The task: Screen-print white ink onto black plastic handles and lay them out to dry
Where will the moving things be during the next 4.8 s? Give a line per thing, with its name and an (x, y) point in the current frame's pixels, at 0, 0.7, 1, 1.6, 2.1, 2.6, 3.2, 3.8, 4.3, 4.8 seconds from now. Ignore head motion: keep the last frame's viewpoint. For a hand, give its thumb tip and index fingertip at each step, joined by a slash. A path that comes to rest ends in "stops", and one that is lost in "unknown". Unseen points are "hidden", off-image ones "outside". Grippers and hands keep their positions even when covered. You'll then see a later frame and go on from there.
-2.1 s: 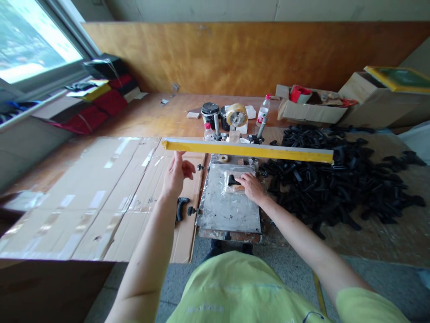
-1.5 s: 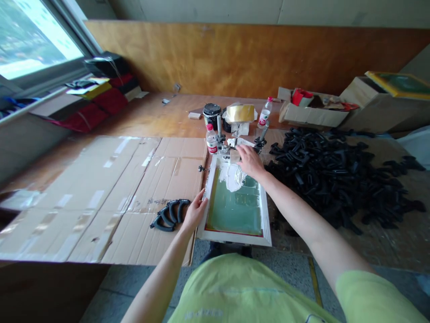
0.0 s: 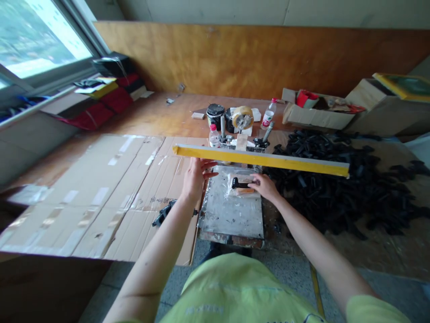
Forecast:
yellow-edged printing screen frame: (255, 160) (251, 155) (251, 155) (247, 178) (237, 200) (237, 200) (248, 176) (259, 151) stops
small wooden squeegee: (242, 142) (242, 142) (242, 142) (242, 142) (238, 164) (238, 182) (241, 144) stops
black plastic handle: (240, 184) (154, 236) (155, 226) (152, 232) (152, 232) (152, 232) (152, 232) (152, 232) (152, 232) hidden
black plastic handle: hidden (276, 194) (254, 184) hidden hidden hidden hidden (214, 203) (149, 246) hidden
nested bunch of black handles: hidden hidden hidden hidden hidden hidden hidden (166, 218) (155, 222) (147, 208)
left hand: (199, 157)/(208, 154) (156, 235)/(164, 240) (166, 215)/(164, 226) (192, 168)/(204, 164) (209, 200)/(206, 193) (208, 200)/(207, 194) (193, 162)/(205, 161) (209, 205)/(218, 207) (147, 242)/(158, 247) (139, 219)/(147, 225)
right hand: (255, 179)/(254, 175) (280, 193)/(276, 191) (253, 179)/(252, 182) unknown

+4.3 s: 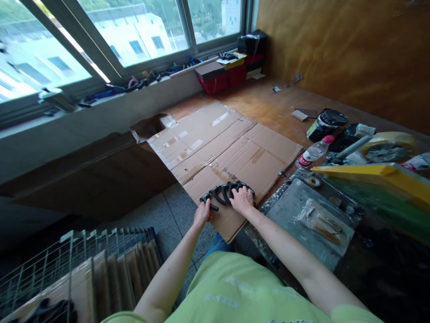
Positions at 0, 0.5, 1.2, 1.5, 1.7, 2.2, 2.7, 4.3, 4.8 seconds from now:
nested bunch of black handles: (226, 192) (224, 176) (222, 177) (222, 176) (222, 176) (222, 173) (242, 130) (262, 125) (262, 125)
black plastic handle: hidden hidden hidden hidden hidden hidden hidden (385, 283) (323, 222)
left hand: (210, 199)/(213, 208) (211, 178)/(213, 186) (211, 180)/(209, 183) (211, 179)/(210, 182) (213, 180)/(211, 182) (229, 187)/(226, 183) (244, 141)/(244, 140) (255, 185)/(251, 180) (298, 184)/(292, 178)
right hand: (231, 199)/(234, 194) (231, 182)/(234, 181) (231, 186)/(235, 184) (230, 187)/(234, 187) (230, 187)/(233, 185) (232, 184)/(231, 185) (246, 142)/(246, 141) (373, 299)/(384, 293) (337, 236)/(330, 227)

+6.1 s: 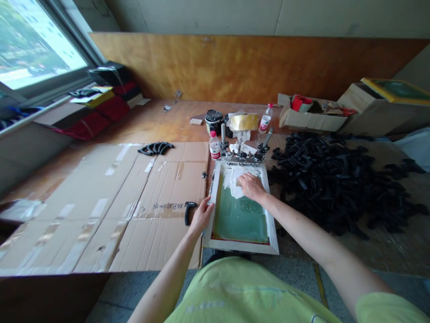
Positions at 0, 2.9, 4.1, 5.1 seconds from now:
yellow-edged printing screen frame: (240, 206) (241, 208) (246, 208) (257, 164)
small wooden squeegee: (239, 181) (240, 162) (243, 159) (252, 155)
left hand: (214, 204)/(212, 198) (213, 203)/(210, 195) (207, 193)/(211, 190) unknown
right hand: (246, 184)/(243, 185) (260, 169)/(258, 158) (249, 159)/(247, 146) (292, 202)/(294, 204)

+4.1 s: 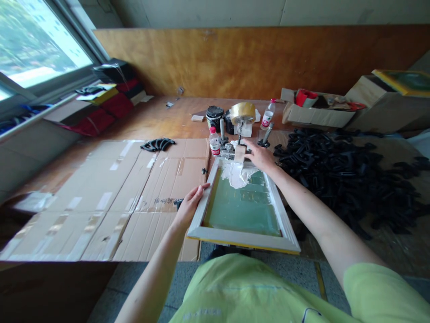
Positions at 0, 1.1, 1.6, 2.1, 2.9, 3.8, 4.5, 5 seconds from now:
yellow-edged printing screen frame: (242, 203) (252, 158) (252, 158) (242, 202) (238, 204) (254, 163) (252, 158) (252, 158)
small wooden squeegee: (240, 153) (246, 149) (246, 149) (246, 149) (236, 183) (248, 151) stops
black plastic handle: hidden (289, 205) (243, 186) hidden hidden (242, 186) (196, 203) (160, 217)
black plastic handle: hidden hidden hidden hidden hidden hidden (294, 211) (243, 187)
right hand: (248, 154)/(246, 141) (292, 199)/(294, 201) (250, 190)/(245, 186) (271, 173)/(267, 168) (243, 184)/(240, 186) (250, 188)/(249, 184) (290, 203)/(291, 197) (249, 188)/(243, 188)

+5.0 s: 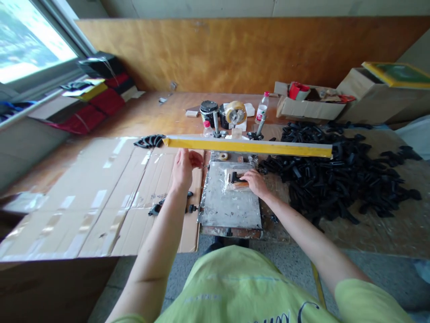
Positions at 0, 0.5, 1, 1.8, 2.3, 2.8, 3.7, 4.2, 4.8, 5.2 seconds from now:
yellow-edged printing screen frame: (246, 146) (236, 191) (233, 194) (237, 184) (237, 151) (237, 151) (237, 190) (235, 194) (234, 195) (245, 165)
small wooden squeegee: (236, 135) (236, 135) (230, 175) (236, 140) (236, 140) (236, 140) (236, 140) (231, 166) (232, 166) (235, 139)
black plastic handle: (238, 179) hidden hidden hidden (225, 180) (147, 221) (149, 218) stops
black plastic handle: hidden hidden hidden hidden hidden (290, 186) hidden hidden hidden (236, 178)
left hand: (185, 147)/(197, 150) (199, 183)/(205, 180) (208, 196)/(207, 189) (192, 172)/(202, 171) (220, 186)/(226, 189) (153, 217)/(162, 224) (195, 178)/(204, 176) (208, 195)/(206, 189) (207, 194)/(204, 187) (185, 153)/(199, 153)

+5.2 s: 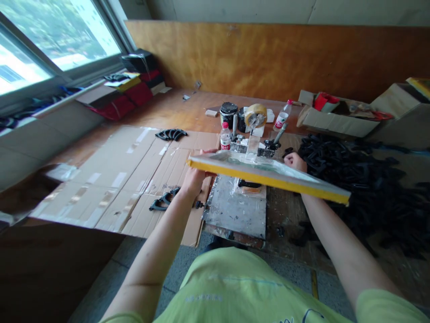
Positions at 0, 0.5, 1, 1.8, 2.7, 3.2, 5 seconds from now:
yellow-edged printing screen frame: (259, 172) (281, 151) stops
black plastic handle: (248, 184) (218, 197) (137, 219) (137, 211) (135, 213) hidden hidden
nested bunch of black handles: hidden (173, 202) (166, 199) (162, 197) (161, 198) (155, 199) (160, 144)
left hand: (203, 152)/(215, 154) (216, 200)/(222, 204) (148, 217)/(156, 223) (152, 214)/(157, 223) (152, 215)/(159, 224) (148, 210)/(156, 217) (168, 161)/(161, 153)
right hand: (283, 160)/(282, 159) (229, 200)/(227, 198) (177, 204)/(182, 200) (172, 200)/(178, 198) (169, 203)/(175, 198) (167, 201)/(170, 197) (220, 171)/(220, 168)

